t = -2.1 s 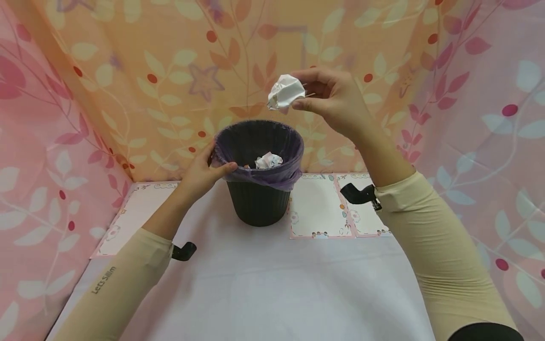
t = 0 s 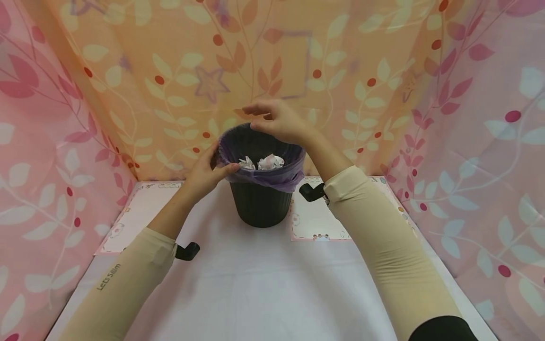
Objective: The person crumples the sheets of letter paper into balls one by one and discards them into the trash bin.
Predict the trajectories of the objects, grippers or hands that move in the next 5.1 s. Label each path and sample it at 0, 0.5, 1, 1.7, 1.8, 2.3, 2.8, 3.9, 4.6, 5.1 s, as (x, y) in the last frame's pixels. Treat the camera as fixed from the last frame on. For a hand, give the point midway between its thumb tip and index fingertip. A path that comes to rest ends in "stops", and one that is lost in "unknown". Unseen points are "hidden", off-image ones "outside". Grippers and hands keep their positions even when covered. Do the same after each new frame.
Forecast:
pink-bordered letter paper: (143, 210) (143, 210) (143, 210) (143, 210) (143, 210) (143, 210) (152, 220) (156, 219) (171, 231) (184, 242)
left hand: (227, 151) (220, 150) (201, 162) (158, 190) (153, 194) (134, 215) (123, 226) (124, 241) (140, 255) (153, 267)
right hand: (245, 117) (239, 129) (226, 142) (207, 171) (204, 177) (195, 199) (191, 213) (199, 219) (204, 220) (209, 218)

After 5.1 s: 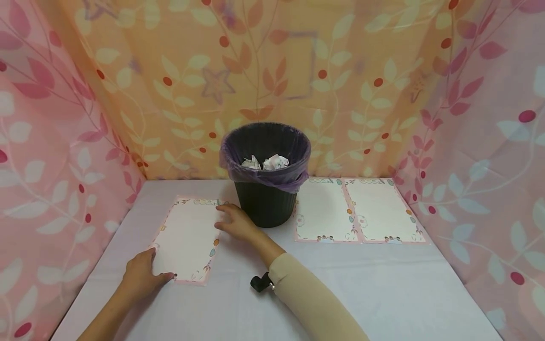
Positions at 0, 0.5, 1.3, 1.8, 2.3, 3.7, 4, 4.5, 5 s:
pink-bordered letter paper: (186, 239) (187, 241) (186, 242) (185, 239) (178, 235) (217, 232) (239, 234) (257, 217) (259, 216)
left hand: (159, 264) (155, 267) (152, 268) (151, 268) (145, 249) (203, 223) (226, 222) (242, 218) (242, 209)
right hand: (213, 217) (214, 218) (215, 218) (211, 218) (203, 212) (235, 209) (253, 208) (278, 199) (263, 213)

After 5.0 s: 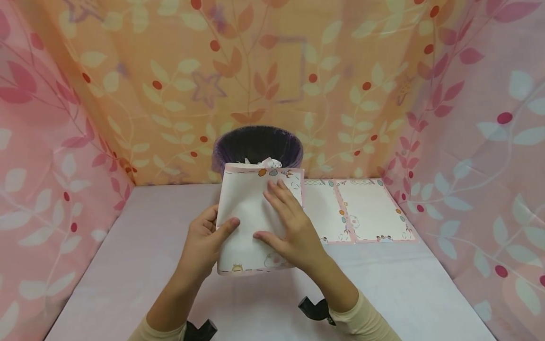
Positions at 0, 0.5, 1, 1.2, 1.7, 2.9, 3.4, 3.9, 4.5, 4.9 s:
pink-bordered letter paper: (255, 218) (249, 225) (253, 230) (249, 233) (249, 212) (260, 232) (258, 217) (255, 228) (266, 226) (250, 224)
left hand: (237, 213) (241, 218) (245, 228) (241, 226) (215, 211) (243, 234) (236, 224) (239, 230) (259, 232) (248, 225)
right hand: (259, 215) (254, 227) (256, 236) (252, 239) (268, 210) (266, 234) (266, 209) (253, 232) (263, 226) (252, 239)

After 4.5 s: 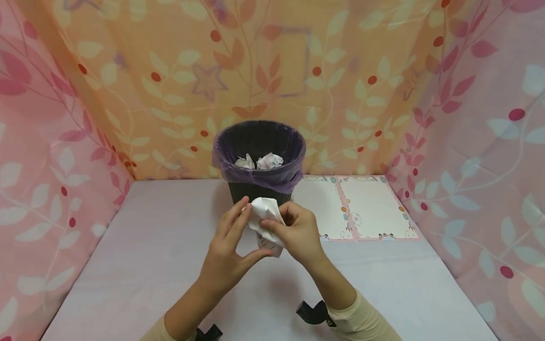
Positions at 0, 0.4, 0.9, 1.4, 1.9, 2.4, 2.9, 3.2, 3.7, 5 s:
pink-bordered letter paper: (267, 224) (250, 223) (251, 228) (258, 228) (261, 228) (254, 226) (242, 227) (248, 227) (259, 221) (235, 226)
left hand: (259, 231) (249, 223) (247, 231) (253, 232) (254, 237) (252, 227) (241, 224) (245, 226) (255, 224) (239, 222)
right hand: (264, 224) (253, 238) (253, 233) (256, 227) (268, 225) (256, 227) (244, 233) (246, 229) (261, 224) (237, 233)

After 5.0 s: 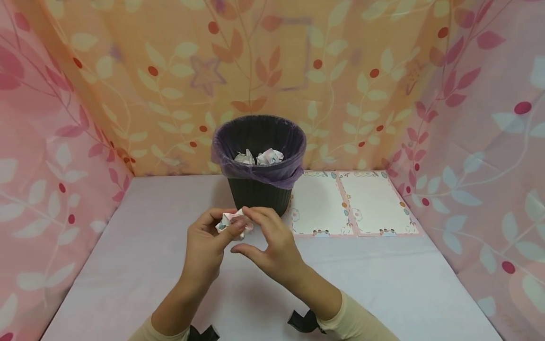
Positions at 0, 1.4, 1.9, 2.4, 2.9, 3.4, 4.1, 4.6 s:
pink-bordered letter paper: (235, 224) (244, 223) (251, 223) (249, 224) (252, 222) (252, 219) (262, 206) (261, 205)
left hand: (239, 219) (241, 225) (251, 228) (247, 235) (248, 227) (249, 228) (220, 182) (219, 149)
right hand: (236, 231) (245, 232) (255, 221) (252, 225) (259, 230) (260, 227) (270, 215) (270, 215)

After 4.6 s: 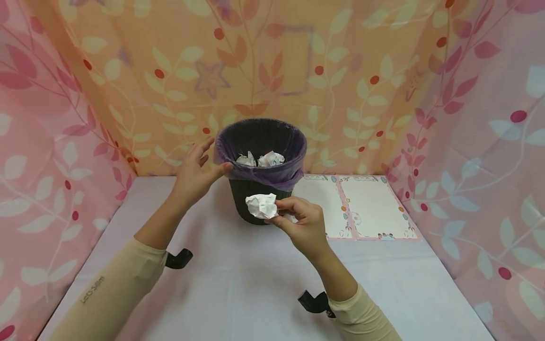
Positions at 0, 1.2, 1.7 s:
pink-bordered letter paper: (261, 206) (269, 197) (282, 164)
right hand: (270, 215) (277, 205) (293, 170)

